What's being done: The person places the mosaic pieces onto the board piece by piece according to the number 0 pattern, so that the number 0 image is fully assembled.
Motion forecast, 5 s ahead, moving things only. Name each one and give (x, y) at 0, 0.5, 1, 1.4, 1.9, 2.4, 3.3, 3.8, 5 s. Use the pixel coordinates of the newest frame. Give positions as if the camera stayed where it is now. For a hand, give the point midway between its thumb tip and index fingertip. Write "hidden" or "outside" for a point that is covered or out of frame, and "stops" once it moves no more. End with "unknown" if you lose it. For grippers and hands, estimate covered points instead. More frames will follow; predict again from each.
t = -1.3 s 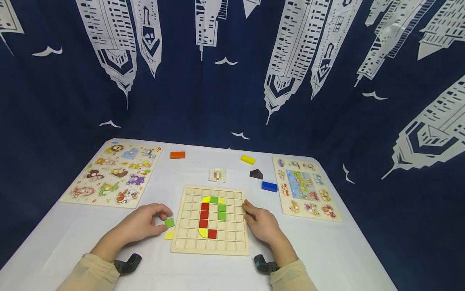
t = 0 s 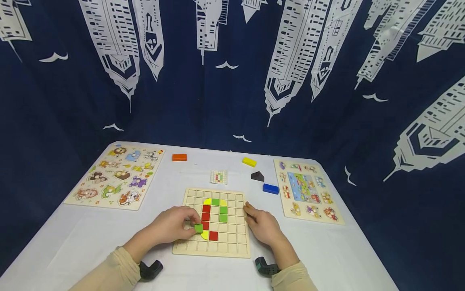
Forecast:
green square mosaic piece: (198, 229) (222, 230) stops
yellow quarter-circle mosaic piece: (171, 237) (171, 237) (171, 237) (171, 237) (172, 236) (165, 225) (169, 217) hidden (207, 234)
left hand: (203, 229) (226, 230) (227, 228) (202, 217) (177, 233) (173, 227) (175, 218) (206, 232) (211, 235)

